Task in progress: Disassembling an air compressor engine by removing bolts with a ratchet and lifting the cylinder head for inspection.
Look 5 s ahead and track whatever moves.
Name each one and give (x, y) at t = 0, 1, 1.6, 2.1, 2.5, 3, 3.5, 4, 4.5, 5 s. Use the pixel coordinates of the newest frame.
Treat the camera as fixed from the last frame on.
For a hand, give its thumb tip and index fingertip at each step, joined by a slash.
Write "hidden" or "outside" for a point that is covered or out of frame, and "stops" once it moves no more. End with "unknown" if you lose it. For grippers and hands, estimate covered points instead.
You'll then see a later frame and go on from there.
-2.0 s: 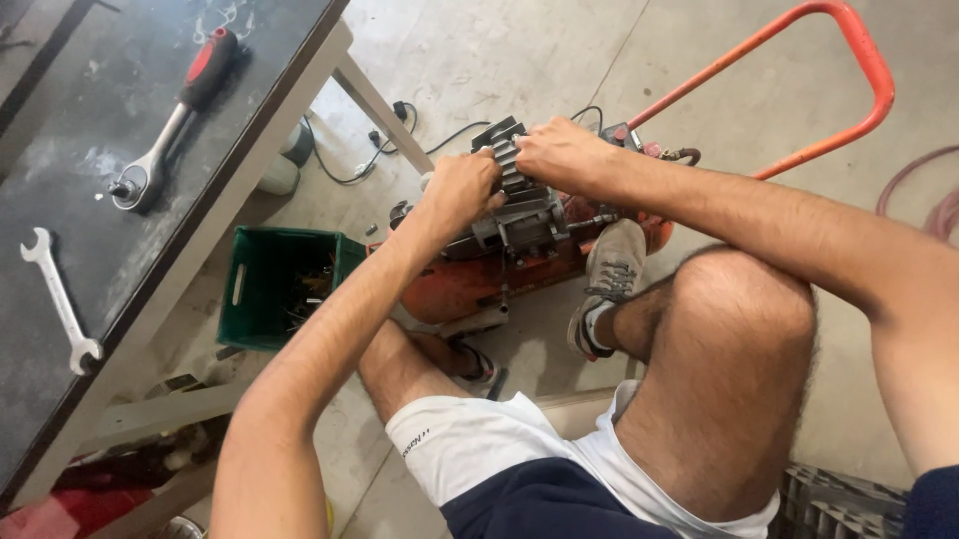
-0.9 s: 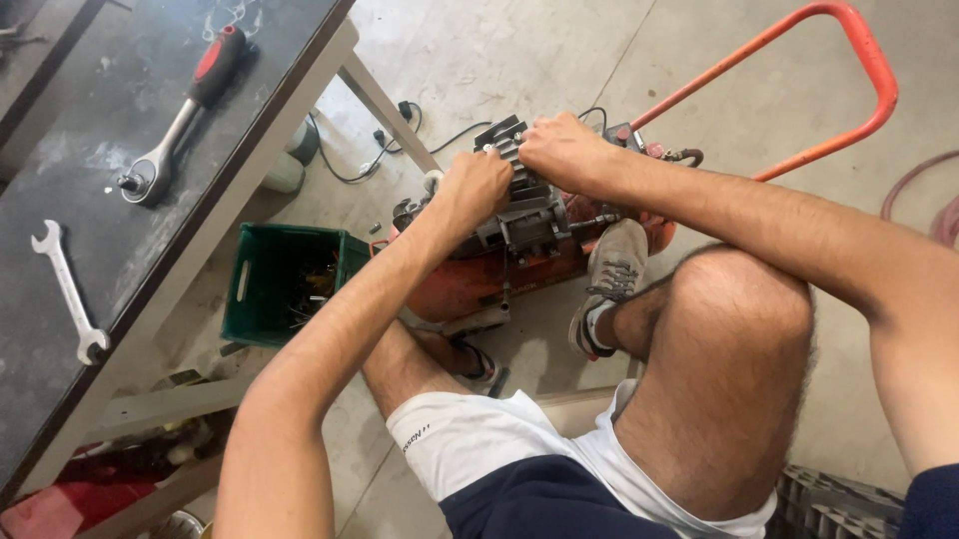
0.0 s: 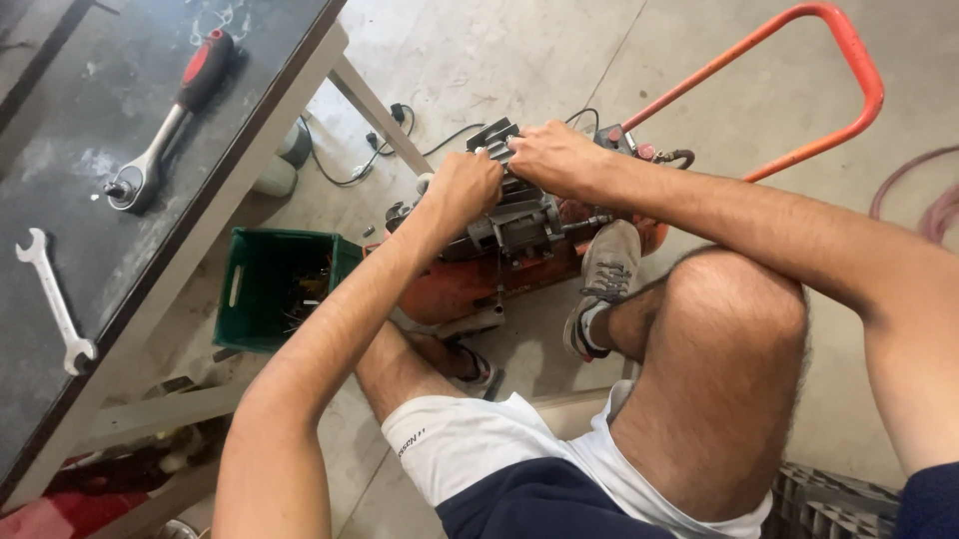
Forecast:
right hand: (530, 162)/(529, 167) (534, 166)/(529, 166) (532, 171)/(527, 157) (522, 154)/(528, 138) (528, 112)/(533, 113) (482, 109)/(485, 116) (495, 105)/(497, 115) (502, 111)/(503, 118) (505, 119)/(499, 125) (522, 118)/(524, 124)

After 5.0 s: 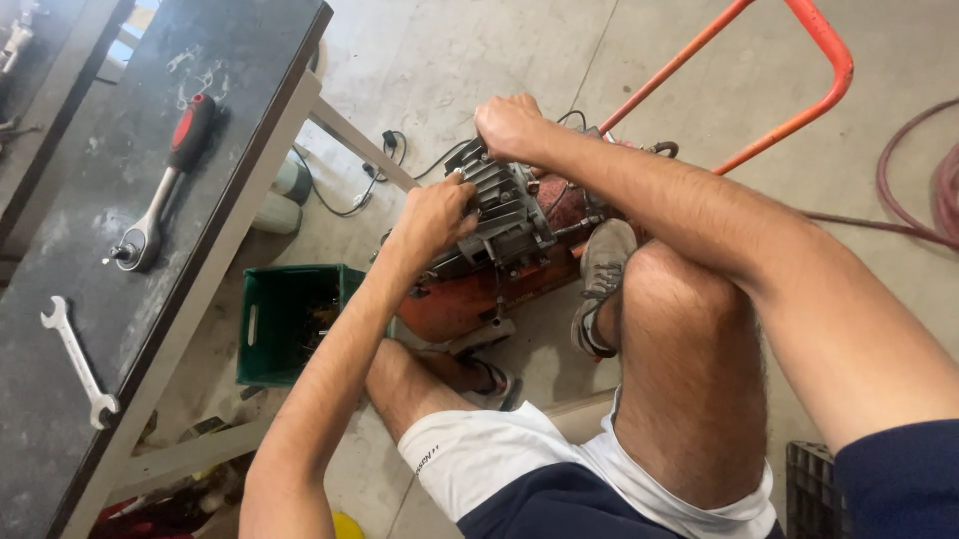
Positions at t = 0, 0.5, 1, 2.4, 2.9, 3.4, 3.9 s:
left hand: (466, 216)/(462, 204) (472, 216)/(456, 204) (488, 204)/(490, 189) (450, 181)/(442, 170) (451, 174)/(440, 170) (449, 170)/(436, 171) (444, 175)/(446, 166)
right hand: (502, 138)/(505, 144) (501, 139)/(502, 142) (496, 139)/(501, 144) (498, 133)/(502, 150) (499, 131)/(500, 147) (489, 124)/(496, 145) (488, 116)/(496, 143)

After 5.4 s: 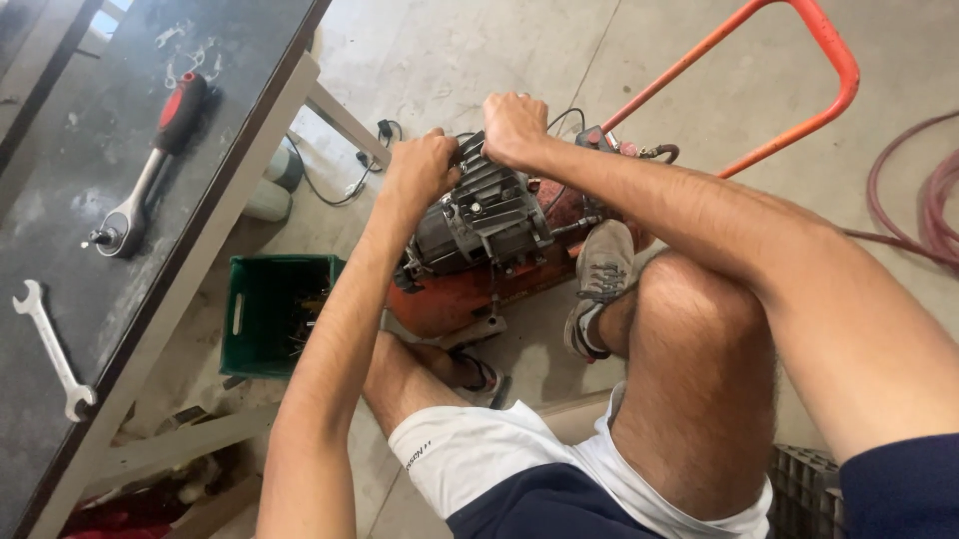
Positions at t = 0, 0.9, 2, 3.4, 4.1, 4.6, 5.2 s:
left hand: (448, 168)/(445, 160) (453, 170)/(442, 161) (447, 169)/(445, 147) (484, 129)/(479, 119) (472, 157)/(469, 153) (475, 149)/(477, 148) (440, 161)/(440, 148)
right hand: (492, 130)/(505, 141) (507, 119)/(503, 140) (500, 118)/(496, 126) (499, 96)/(500, 104) (503, 108)/(507, 120) (509, 191)/(503, 201) (503, 135)/(488, 143)

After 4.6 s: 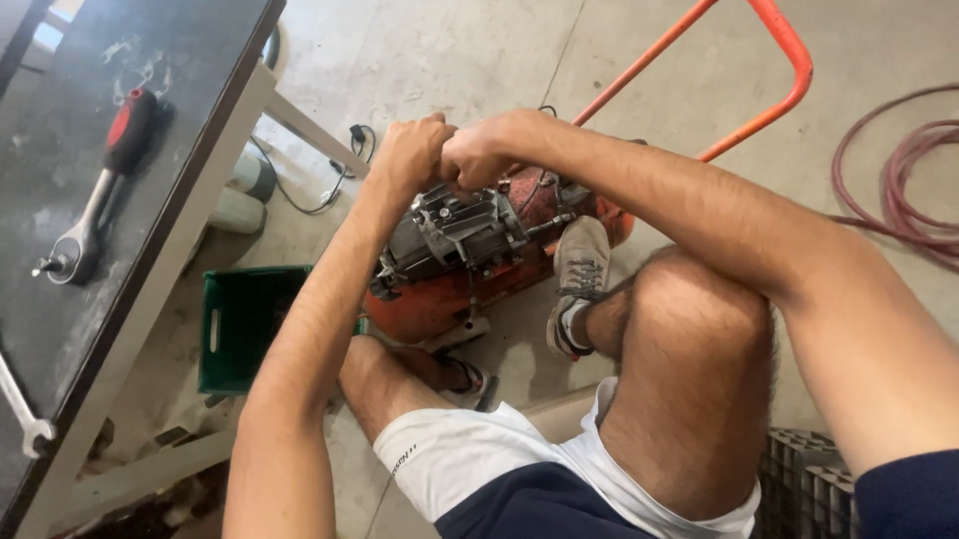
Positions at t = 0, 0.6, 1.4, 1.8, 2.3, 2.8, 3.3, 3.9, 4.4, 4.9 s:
silver cylinder head bolt: hidden (448, 152) (448, 153) (450, 155) (452, 154) (454, 154) (455, 153) (471, 151) stops
left hand: (442, 149)/(444, 147) (406, 165)/(404, 150) (409, 173)/(403, 164) (416, 170)/(397, 167) (431, 154)/(429, 150) (432, 138)/(416, 157) (402, 230)/(394, 215) (417, 333)/(408, 317) stops
right hand: (477, 189)/(473, 201) (467, 133)/(453, 142) (448, 157)/(466, 137) (460, 107)/(449, 118) (478, 115)/(481, 116) (466, 116)/(471, 121) (456, 150)/(469, 139) (481, 145)/(482, 143) stops

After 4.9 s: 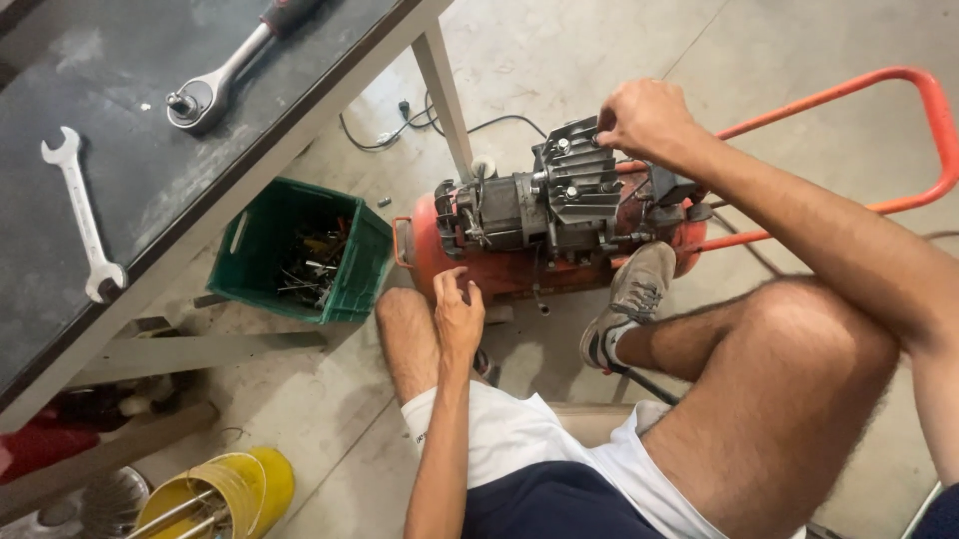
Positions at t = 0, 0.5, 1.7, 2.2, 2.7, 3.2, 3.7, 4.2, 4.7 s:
left hand: (473, 288)/(465, 271) (474, 288)/(467, 271) (475, 288)/(468, 273) (474, 289)/(467, 273) (472, 287)/(465, 272) (544, 183)/(547, 163) (559, 143)/(562, 128) (572, 143)/(563, 128) (566, 134)/(543, 137)
right hand: (606, 135)/(609, 132) (603, 136)/(600, 131) (592, 139)/(609, 132) (589, 144)/(614, 131) (606, 137)/(601, 123) (626, 87)/(618, 58) (592, 244)/(590, 232) (523, 381)/(518, 374) (526, 385)/(522, 379)

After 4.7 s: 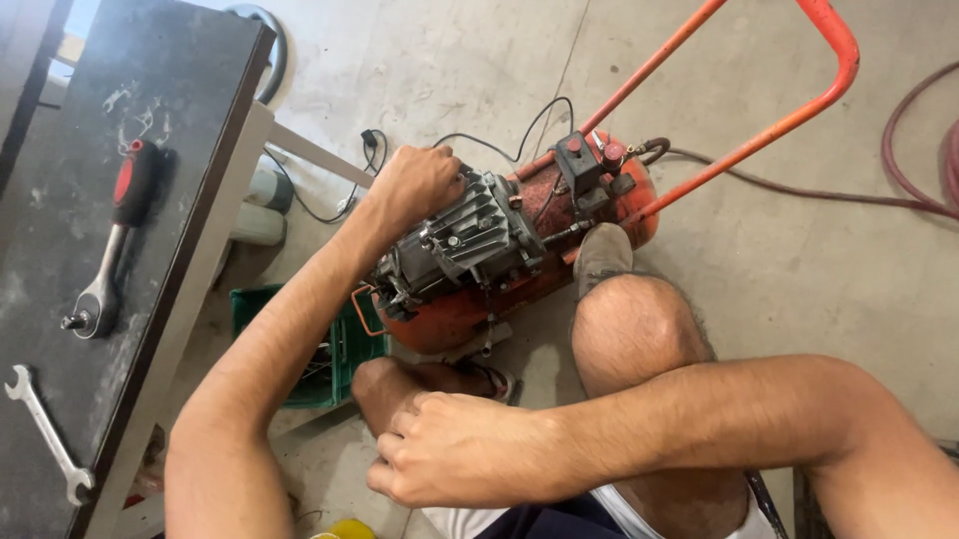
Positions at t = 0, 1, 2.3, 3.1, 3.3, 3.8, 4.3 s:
left hand: (453, 173)/(435, 184) (458, 168)/(436, 177) (447, 177)/(432, 181) (451, 174)/(426, 188) (443, 184)/(439, 163) stops

